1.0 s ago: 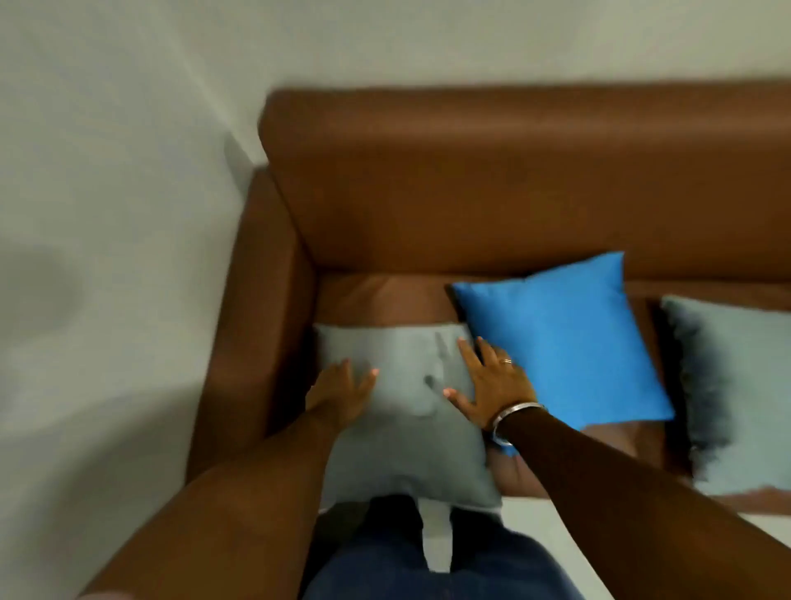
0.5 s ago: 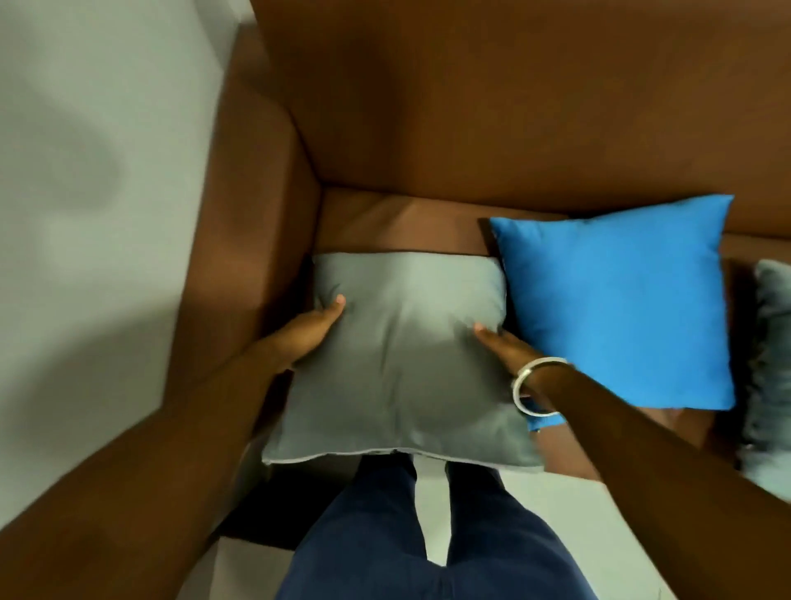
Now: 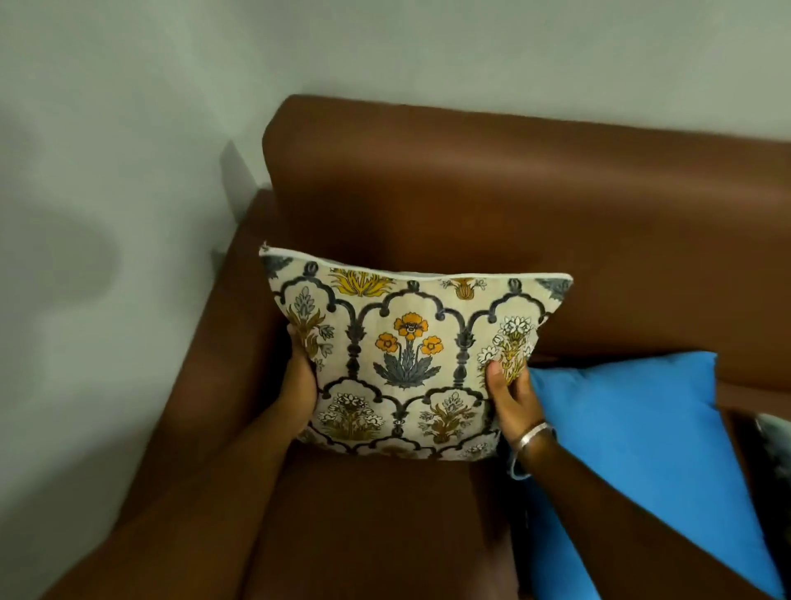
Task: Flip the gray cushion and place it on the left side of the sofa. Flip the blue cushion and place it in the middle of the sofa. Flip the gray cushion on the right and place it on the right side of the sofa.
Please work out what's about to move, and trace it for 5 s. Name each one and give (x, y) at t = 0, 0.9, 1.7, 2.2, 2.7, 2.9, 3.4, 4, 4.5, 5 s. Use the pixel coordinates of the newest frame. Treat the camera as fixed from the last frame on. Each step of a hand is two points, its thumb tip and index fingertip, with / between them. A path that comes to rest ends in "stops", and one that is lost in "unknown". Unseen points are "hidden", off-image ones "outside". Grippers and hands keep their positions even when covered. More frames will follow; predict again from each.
cream floral cushion with gray back: (410, 365) (419, 350) (360, 340) stops
blue cushion with fan-patterned front: (643, 458) (643, 458) (655, 490) (698, 420) (671, 390) (662, 392) stops
cream floral cushion with gray back: (777, 452) (777, 452) (777, 452) (777, 452) (777, 452) (777, 452) (777, 452) outside outside outside
left hand: (297, 323)/(333, 335) (354, 278)/(342, 230) (593, 452)/(542, 431) (626, 389)/(616, 382) (643, 436)/(677, 388) (633, 369)/(638, 311) outside outside outside outside
right hand: (488, 360)/(493, 344) (485, 312)/(506, 258) (772, 462)/(749, 479) outside/(789, 402) (695, 455)/(688, 404) (734, 400)/(715, 347) outside outside outside outside

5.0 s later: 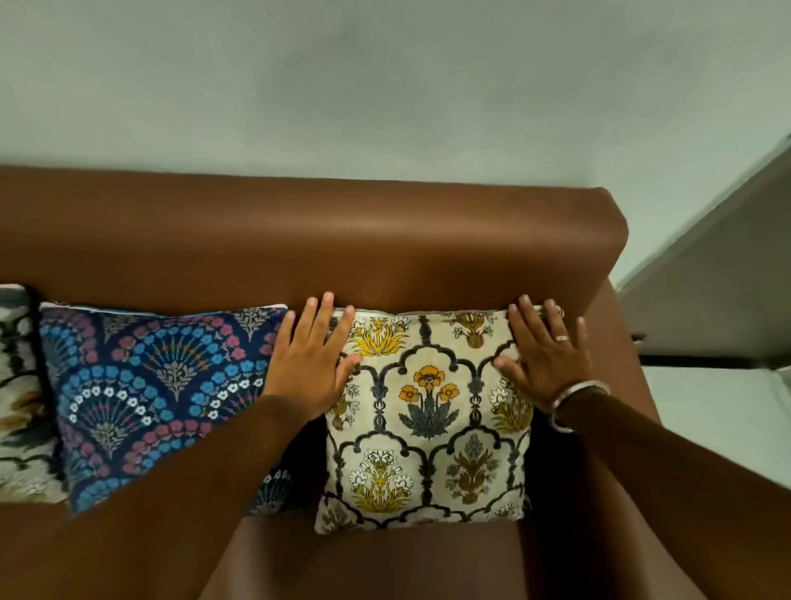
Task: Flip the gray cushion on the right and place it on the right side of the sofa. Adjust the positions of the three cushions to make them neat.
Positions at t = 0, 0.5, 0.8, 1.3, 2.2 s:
blue cushion with fan-patterned front: (167, 402) (167, 402) (167, 402) (174, 411) (108, 363)
cream floral cushion with gray back: (429, 418) (447, 393) (462, 370) (515, 386) (515, 386)
left hand: (356, 351)/(346, 306) (306, 370)/(355, 369) (327, 367)/(365, 364) (63, 382)/(63, 403) outside
right hand: (497, 353)/(515, 308) (564, 371)/(535, 351) (545, 344)/(540, 309) (251, 405)/(300, 398) (20, 422)/(72, 390)

